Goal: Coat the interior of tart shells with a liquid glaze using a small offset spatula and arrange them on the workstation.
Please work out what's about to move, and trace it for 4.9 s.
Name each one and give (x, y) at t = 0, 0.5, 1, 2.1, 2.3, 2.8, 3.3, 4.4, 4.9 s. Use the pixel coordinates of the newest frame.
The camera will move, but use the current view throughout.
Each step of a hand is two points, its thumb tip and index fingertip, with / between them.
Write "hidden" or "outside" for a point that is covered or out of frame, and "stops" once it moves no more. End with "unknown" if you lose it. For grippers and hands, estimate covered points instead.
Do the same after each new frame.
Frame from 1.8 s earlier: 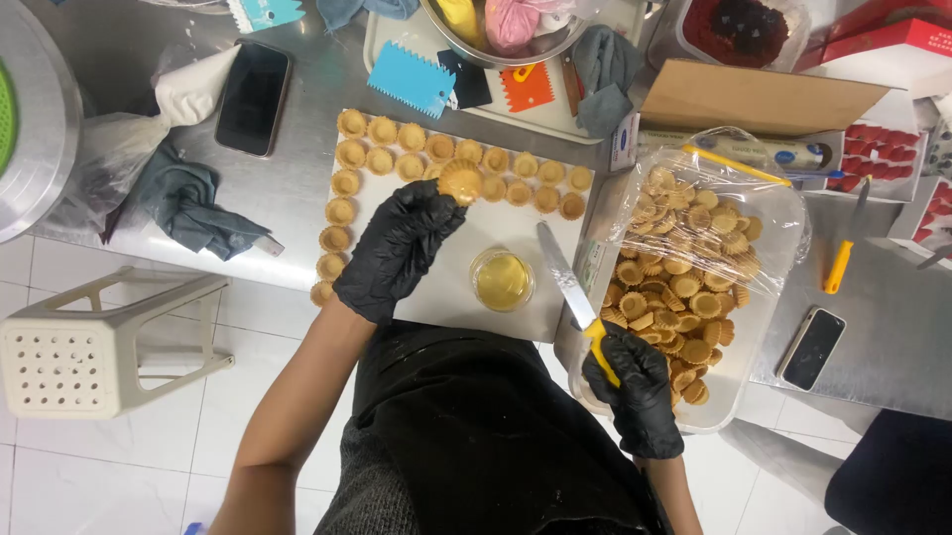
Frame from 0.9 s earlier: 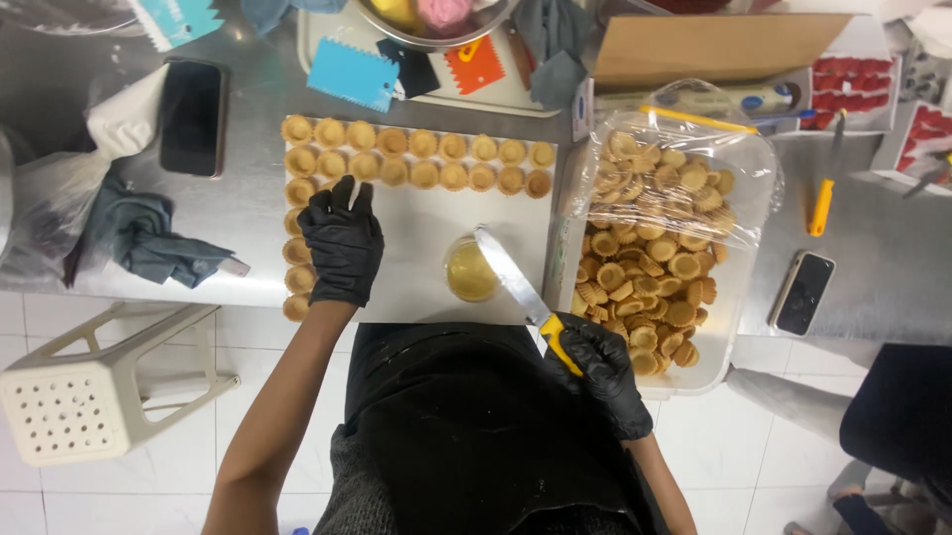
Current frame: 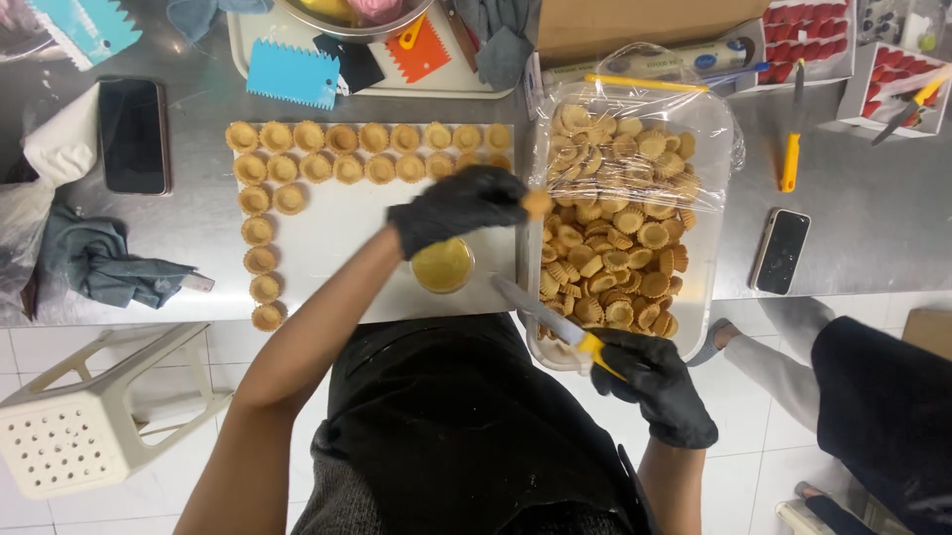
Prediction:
offset spatula with yellow handle: (562, 327) (466, 290) (484, 301) (479, 302) (476, 303) (483, 315) (523, 299) (489, 294) (504, 289)
small fluted tart shell: (537, 204) (361, 241) (413, 265) (331, 200) stops
small fluted tart shell: hidden hidden hidden hidden hidden hidden (498, 182) (371, 216) (367, 197)
left hand: (521, 223)/(521, 208) (355, 257)/(364, 254) (406, 278)/(415, 274) (333, 216)/(326, 232) (334, 220)/(328, 231) (580, 243)/(578, 241) (496, 209)/(489, 195) (371, 240)/(372, 231) (367, 211)/(365, 223)
right hand: (612, 354)/(591, 333) (483, 306)/(476, 292) (518, 334)/(505, 313) (512, 349)/(494, 306) (510, 349)/(494, 305) (510, 340)/(502, 320) (553, 326)/(539, 309) (520, 345)/(513, 305) (527, 338)/(528, 299)

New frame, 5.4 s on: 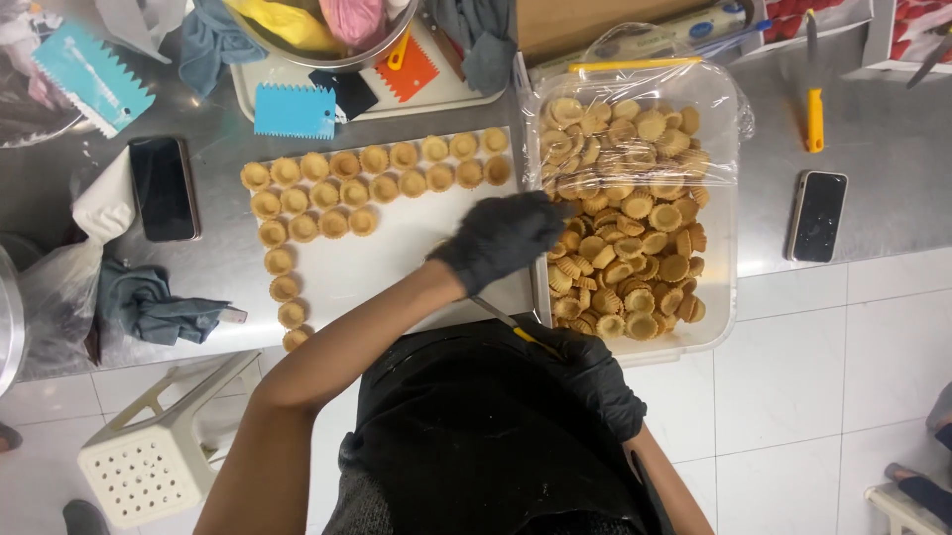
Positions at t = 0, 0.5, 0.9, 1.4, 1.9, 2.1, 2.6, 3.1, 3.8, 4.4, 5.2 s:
offset spatula with yellow handle: (507, 321) (510, 322) (520, 293) (467, 298) (492, 310) (489, 311) (487, 311) (482, 315) (501, 326) (475, 297) (487, 302)
small fluted tart shell: hidden hidden (451, 212) (377, 257) (407, 265) (421, 269) (427, 277) (392, 216) stops
small fluted tart shell: hidden hidden hidden hidden hidden hidden hidden hidden hidden (413, 150) (413, 273)
left hand: (555, 231)/(554, 224) (596, 214)/(594, 219) (447, 216)/(441, 207) (353, 268)/(368, 257) (385, 272)/(398, 268) (400, 278)/(411, 273) (413, 293)/(423, 283) (389, 231)/(382, 240) (596, 234)/(593, 233) (399, 172)/(401, 167) (398, 280)/(406, 279)
right hand: (547, 351)/(534, 320) (543, 349)/(531, 324) (556, 339)/(542, 305) (482, 313)/(478, 294) (532, 344)/(518, 325) (522, 346)/(517, 318) (523, 359)/(507, 327) (516, 360)/(500, 317) (529, 348)/(520, 328) (496, 324)/(488, 297) (527, 338)/(520, 332)

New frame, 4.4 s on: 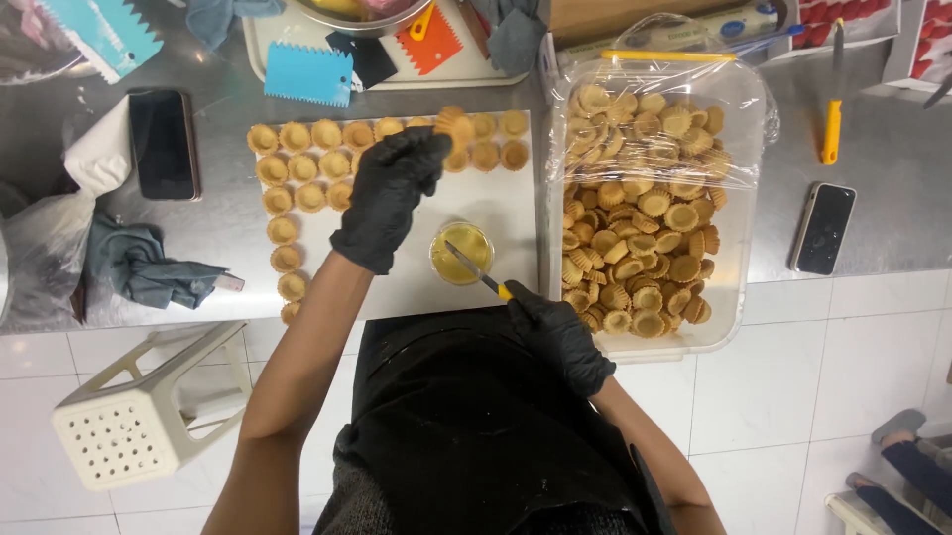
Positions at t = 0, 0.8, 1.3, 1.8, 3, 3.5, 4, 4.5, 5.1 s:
offset spatula with yellow handle: (495, 285) (509, 291) (508, 287) (497, 300) (504, 305) (505, 305) (518, 295) (516, 265) (503, 281)
small fluted tart shell: (452, 128) (434, 255) (446, 253) (436, 197) stops
small fluted tart shell: hidden hidden hidden hidden hidden hidden (621, 210) (446, 223) (438, 215)
left hand: (438, 149)/(440, 145) (419, 261)/(427, 262) (431, 265)/(437, 262) (434, 209)/(427, 217) (620, 227)/(620, 220) (618, 228)/(623, 214) (600, 217)/(629, 185) (425, 235)/(432, 214) (419, 231)/(418, 210)
right hand: (514, 314)/(508, 287) (548, 331)/(541, 325) (540, 338)/(527, 310) (526, 340)/(517, 302) (541, 344)/(535, 320) (541, 340)/(533, 311) (534, 331)/(527, 297) (550, 305)/(537, 280) (534, 340)/(517, 295)

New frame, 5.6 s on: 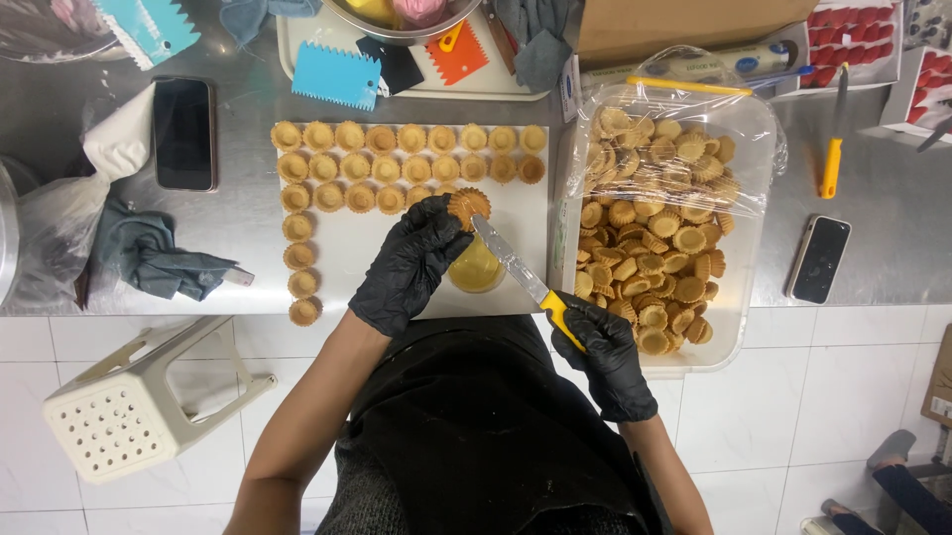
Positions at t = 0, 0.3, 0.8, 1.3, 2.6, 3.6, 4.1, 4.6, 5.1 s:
offset spatula with yellow handle: (533, 282) (565, 282) (566, 281) (531, 305) (535, 304) (508, 307) (510, 311) (513, 315) (504, 321)
small fluted tart shell: hidden hidden hidden hidden (425, 241) (461, 277) (513, 207) (501, 203) (505, 199)
left hand: (442, 225)/(441, 206) (465, 210)/(472, 198) (458, 210)/(467, 204) (585, 217)/(607, 215) (406, 245)/(416, 239) (445, 282)/(453, 276) (496, 212)/(510, 203) (486, 205)/(486, 205) (572, 228)/(568, 226)
right hand: (568, 315)/(556, 298) (596, 312)/(580, 304) (600, 312)/(584, 306) (579, 334)/(565, 327) (580, 328)/(562, 316) (542, 363)/(527, 314) (538, 364)/(528, 313) (546, 371)/(538, 329) (537, 364)/(530, 351)

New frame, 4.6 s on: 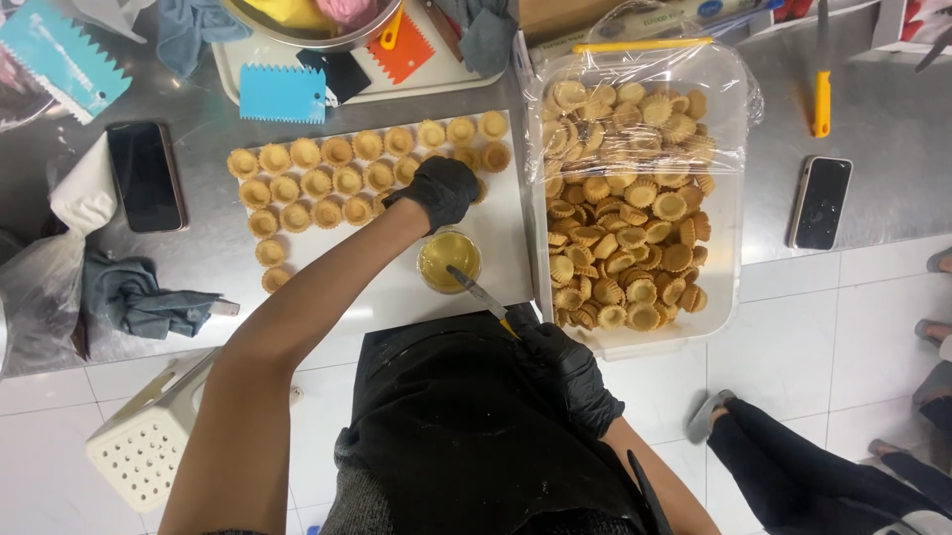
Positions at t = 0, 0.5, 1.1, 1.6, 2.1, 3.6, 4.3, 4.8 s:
offset spatula with yellow handle: (492, 306) (492, 310) (518, 307) (492, 250) (521, 247) (521, 293) (618, 303) (530, 281)
small fluted tart shell: hidden hidden (555, 218) (431, 196) (451, 185) (505, 182) (494, 186) (494, 186)
left hand: (459, 194)/(459, 194) (552, 203)/(549, 202) (529, 216)/(537, 211) (409, 210)/(417, 205) (420, 205)/(428, 185) (497, 177)/(489, 152) (599, 189)/(599, 187) (414, 264)/(421, 254)
right hand: (534, 359)/(519, 317) (531, 350)/(523, 337) (568, 330)/(551, 317) (519, 296)/(514, 259) (536, 304)/(535, 266) (551, 354)/(556, 328) (635, 358)/(624, 327) (573, 327)/(575, 298)

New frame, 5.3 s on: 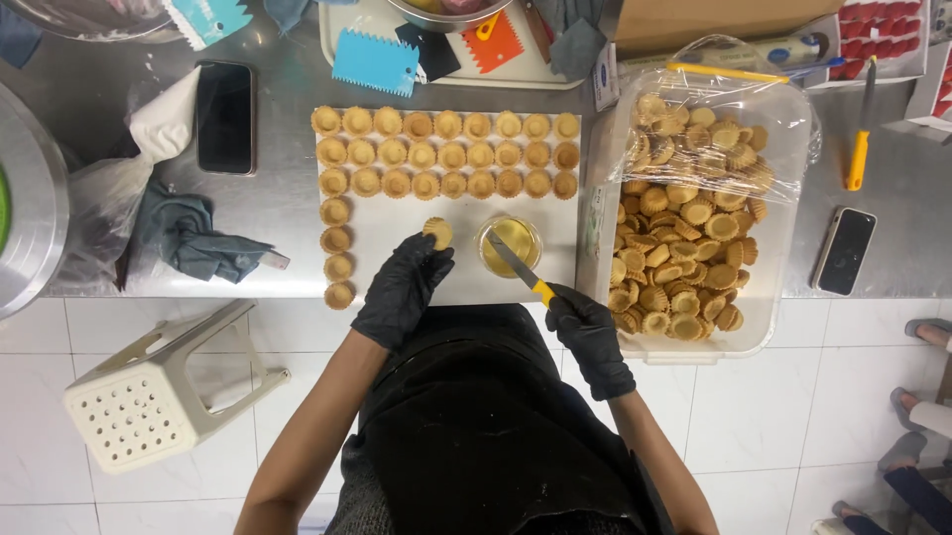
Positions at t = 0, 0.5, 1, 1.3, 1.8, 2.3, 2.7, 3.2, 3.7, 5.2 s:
offset spatula with yellow handle: (533, 281) (533, 308) (544, 300) (543, 297) (532, 298) (537, 317) (557, 322) (574, 288) (526, 288) (546, 309)
small fluted tart shell: (437, 233) (486, 249) (508, 261) (395, 233) (370, 215) stops
small fluted tart shell: hidden hidden hidden hidden hidden hidden hidden (490, 232) (469, 232) (407, 217)
left hand: (421, 245)/(431, 236) (480, 258)/(485, 257) (489, 270)/(495, 264) (405, 252)/(398, 257) (382, 230)/(370, 241) (624, 231)/(625, 222) (629, 226)/(627, 222) (485, 254)/(487, 182) (469, 257)/(450, 193) (506, 202)/(530, 175)
right hand: (553, 307)/(546, 285) (548, 361)/(553, 328) (548, 356)/(556, 322) (551, 351)/(558, 315) (549, 353)/(551, 315) (553, 361)/(551, 323) (564, 362)/(569, 323) (600, 334)/(587, 307) (553, 347)/(547, 315) (568, 354)/(566, 319)

